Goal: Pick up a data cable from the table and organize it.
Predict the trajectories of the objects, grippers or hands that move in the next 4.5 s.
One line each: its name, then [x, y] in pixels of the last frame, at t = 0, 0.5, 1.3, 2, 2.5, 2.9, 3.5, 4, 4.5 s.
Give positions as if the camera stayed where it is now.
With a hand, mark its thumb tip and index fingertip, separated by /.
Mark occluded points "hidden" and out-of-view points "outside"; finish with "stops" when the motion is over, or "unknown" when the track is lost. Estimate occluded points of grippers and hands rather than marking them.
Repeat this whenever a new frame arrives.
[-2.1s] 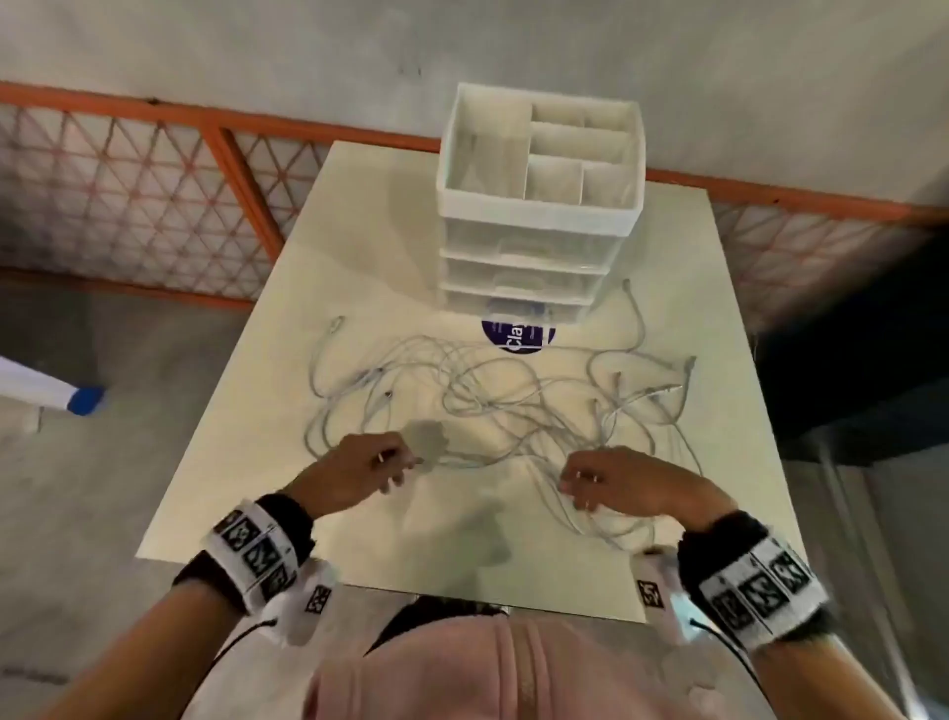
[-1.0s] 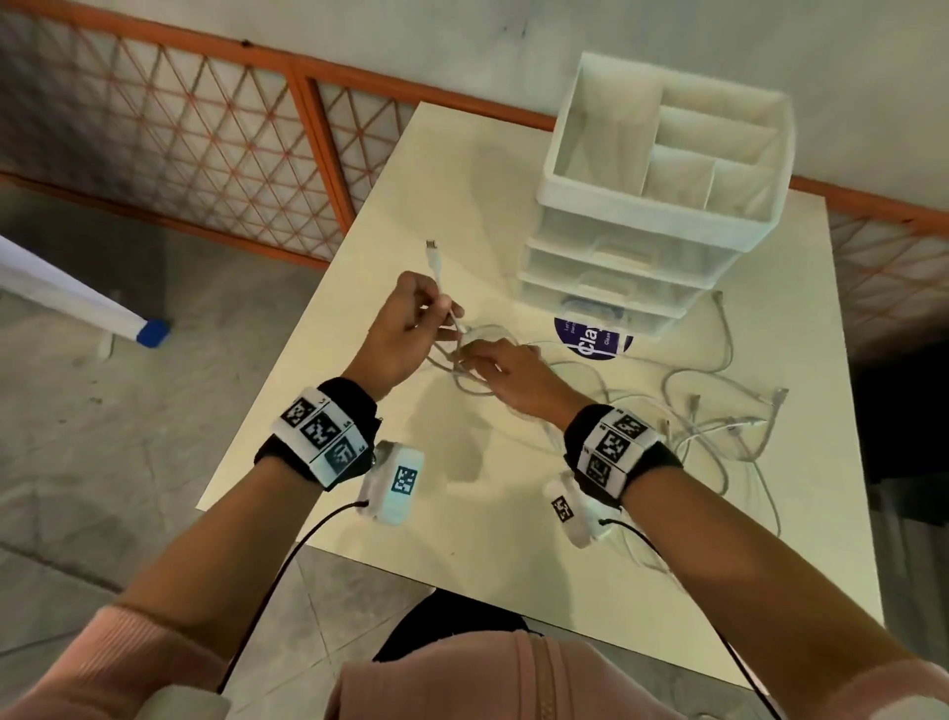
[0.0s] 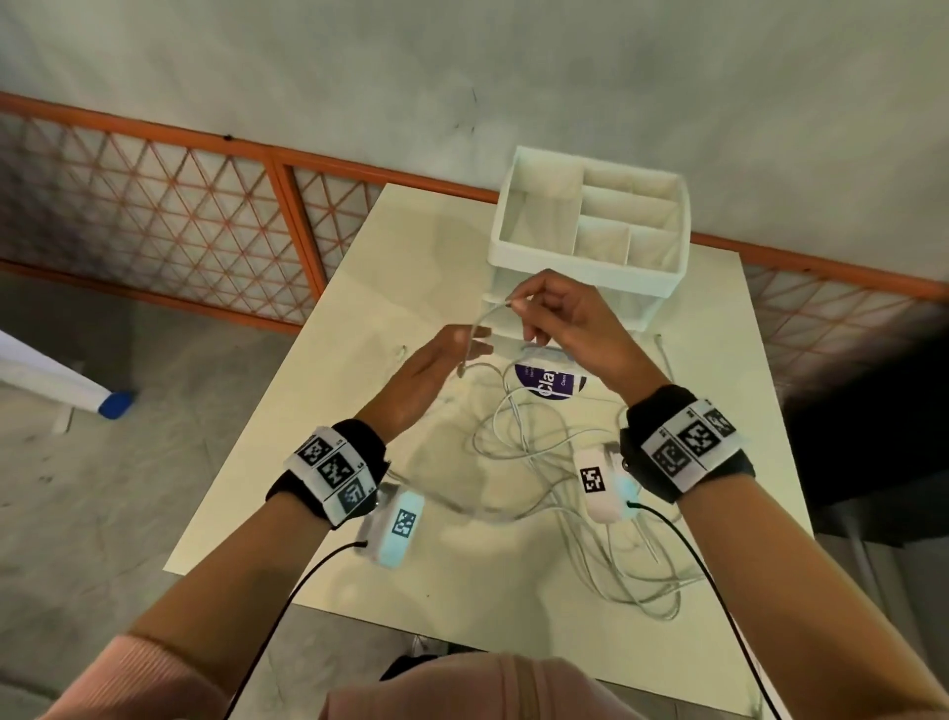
bunch of white data cables: [522, 430] [531, 423] [596, 448] [584, 442] [607, 436] [604, 457] [573, 477] [549, 472] [485, 480]
left hand: [461, 333]/[491, 346] [421, 242]/[437, 275] [587, 330]/[596, 342] [580, 234]/[580, 259] [503, 253]/[512, 284] [579, 354]/[564, 356] [539, 393]/[544, 401] [463, 366]/[462, 363] [426, 371]/[429, 399]
right hand: [515, 305]/[508, 306] [539, 441]/[539, 456] [580, 294]/[584, 298] [563, 399]/[559, 361] [615, 325]/[592, 319] [740, 170]/[705, 204] [631, 396]/[643, 359] [534, 427]/[528, 430] [470, 434]/[467, 431]

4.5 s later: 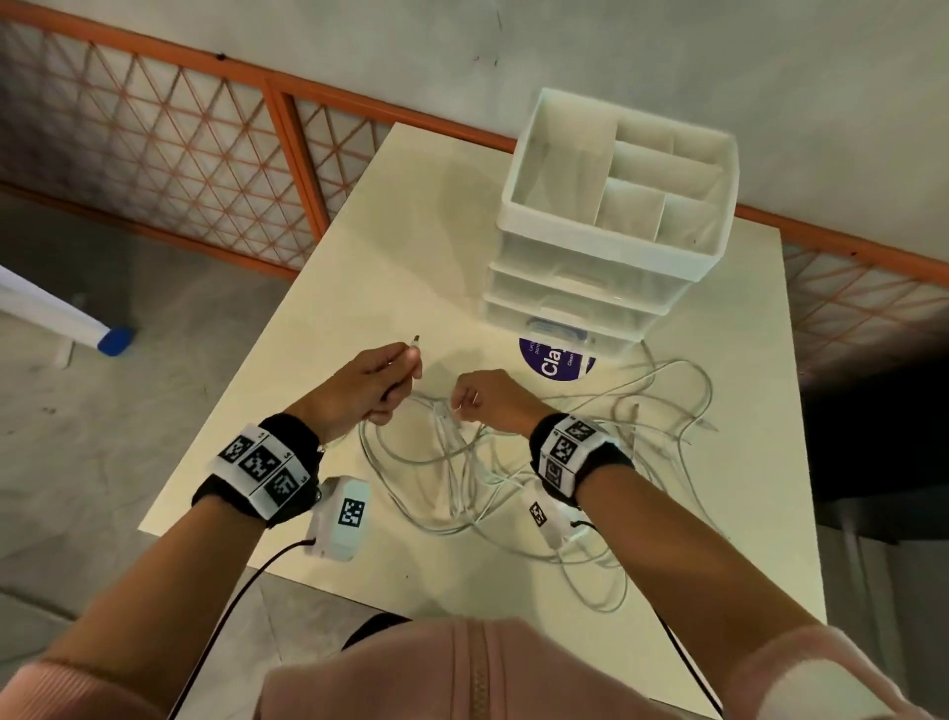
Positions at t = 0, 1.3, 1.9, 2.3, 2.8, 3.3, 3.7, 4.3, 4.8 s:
bunch of white data cables: [474, 468] [506, 456] [510, 469] [509, 475] [501, 440] [603, 412] [629, 423] [587, 422] [647, 449]
left hand: [417, 348]/[418, 379] [507, 270]/[510, 297] [519, 287]/[534, 273] [516, 271]/[534, 247] [506, 184]/[526, 168] [548, 302]/[533, 248] [541, 141]/[534, 202] [543, 296]/[521, 257] [635, 243]/[609, 247]
right hand: [465, 414]/[461, 409] [549, 274]/[546, 259] [575, 262]/[582, 221] [558, 232]/[556, 219] [465, 376]/[455, 356] [574, 345]/[579, 356] [584, 372]/[591, 383] [675, 325]/[659, 362] [652, 394]/[653, 396]

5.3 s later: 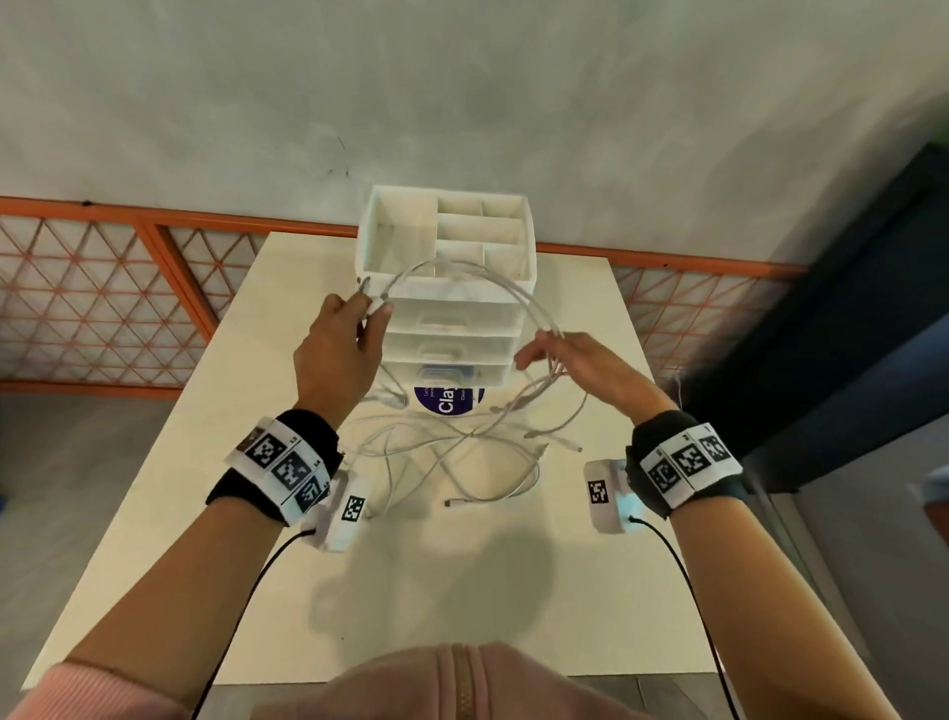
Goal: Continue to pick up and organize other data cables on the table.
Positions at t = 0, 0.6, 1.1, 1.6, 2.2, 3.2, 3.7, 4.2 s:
bunch of white data cables: [474, 428] [493, 407] [472, 417] [456, 447] [402, 506] [430, 504] [451, 488] [443, 493]
left hand: [384, 304]/[368, 318] [487, 397]/[468, 393] [452, 405]/[427, 405] [395, 357]/[384, 404] [358, 415]/[360, 447] [414, 414]/[399, 435] [442, 376]/[423, 395] [419, 333]/[430, 357]
right hand: [538, 333]/[519, 370] [508, 322]/[493, 360] [594, 287]/[590, 321] [575, 389]/[595, 443] [519, 468]/[522, 467] [544, 394]/[548, 400] [523, 348]/[529, 356] [422, 407]/[439, 400]

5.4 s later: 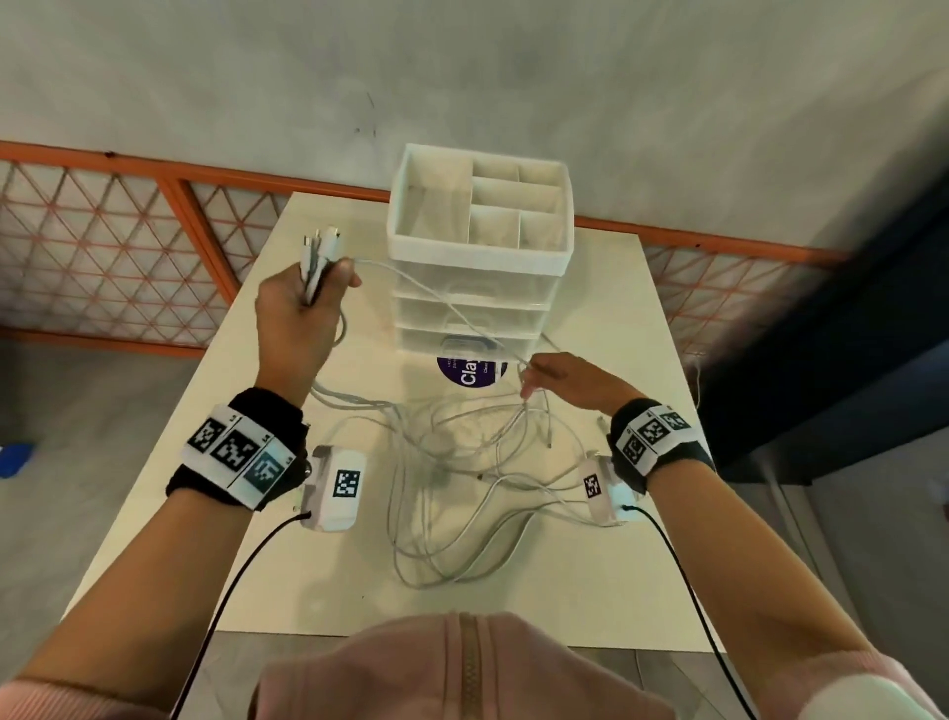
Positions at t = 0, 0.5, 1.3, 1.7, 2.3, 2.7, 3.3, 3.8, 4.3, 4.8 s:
bunch of white data cables: [452, 453] [478, 458] [482, 461] [482, 453] [482, 457] [488, 479] [476, 478] [488, 468] [461, 465] [472, 470]
left hand: [341, 260]/[354, 280] [387, 338]/[395, 320] [473, 332]/[480, 348] [359, 277]/[358, 314] [431, 364]/[425, 376] [464, 493]/[444, 476] [461, 500]/[422, 481] [492, 381]/[473, 375] [377, 300]/[397, 341] [444, 364]/[428, 365]
right hand: [523, 371]/[528, 393] [522, 265]/[523, 274] [488, 289]/[486, 302] [560, 317]/[581, 361] [568, 420]/[595, 445] [582, 513]/[589, 502] [545, 405]/[536, 406] [487, 311]/[492, 306] [479, 373]/[504, 437] [511, 317]/[527, 340]

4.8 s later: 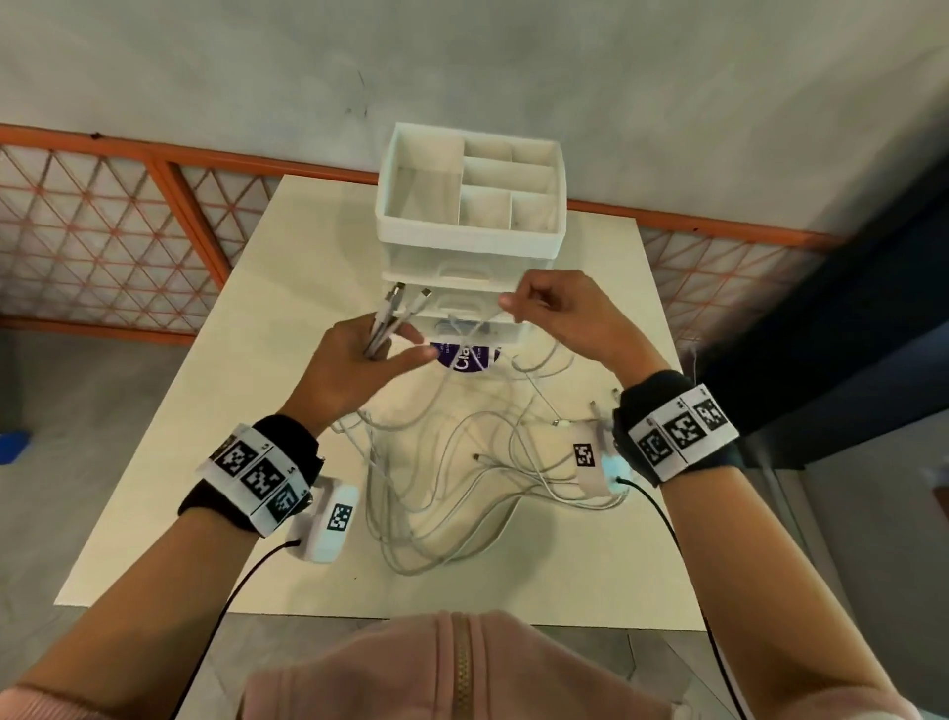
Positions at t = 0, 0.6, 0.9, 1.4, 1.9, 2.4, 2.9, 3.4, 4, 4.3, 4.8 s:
bunch of white data cables: [460, 453] [458, 450] [465, 444] [472, 439] [462, 438] [455, 453] [449, 445] [476, 425] [474, 444] [474, 444] [465, 443]
left hand: [431, 347]/[416, 348] [346, 284]/[359, 311] [400, 309]/[379, 282] [438, 322]/[439, 338] [365, 290]/[356, 313] [379, 343]/[360, 345] [404, 362]/[375, 371] [475, 345]/[453, 315] [443, 303]/[469, 320] [487, 373]/[482, 344] [483, 400]/[501, 383]
right hand: [499, 299]/[516, 322] [544, 343]/[561, 372] [534, 328]/[558, 344] [515, 316]/[496, 310] [631, 360]/[588, 351] [544, 389]/[533, 386] [524, 353]/[516, 356] [509, 222]/[498, 227] [496, 342]/[485, 365] [466, 312]/[459, 331] [454, 311]/[437, 325]

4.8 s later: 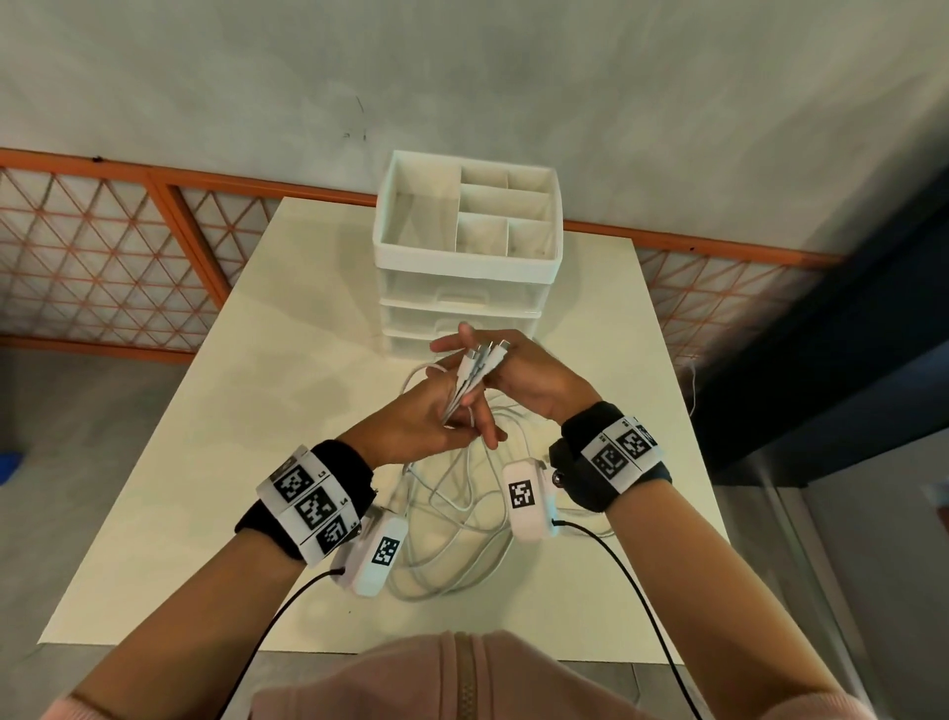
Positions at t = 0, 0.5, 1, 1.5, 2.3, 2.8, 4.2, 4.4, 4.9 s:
bunch of white data cables: [463, 475] [461, 467] [466, 460] [455, 459] [459, 458] [461, 457] [461, 441] stops
left hand: [480, 431]/[499, 414] [456, 414]/[451, 403] [410, 340]/[408, 370] [433, 342]/[414, 353] [452, 341]/[470, 317] [452, 335]/[466, 350] [459, 328]/[475, 346] [464, 339]/[467, 346] [467, 340]/[461, 358]
right hand: [451, 341]/[434, 354] [490, 343]/[479, 333] [532, 304]/[519, 288] [448, 356]/[443, 333] [464, 328]/[463, 311] [461, 330]/[467, 306] [468, 306]/[475, 307] [456, 308]/[461, 299] [460, 298]/[463, 294]

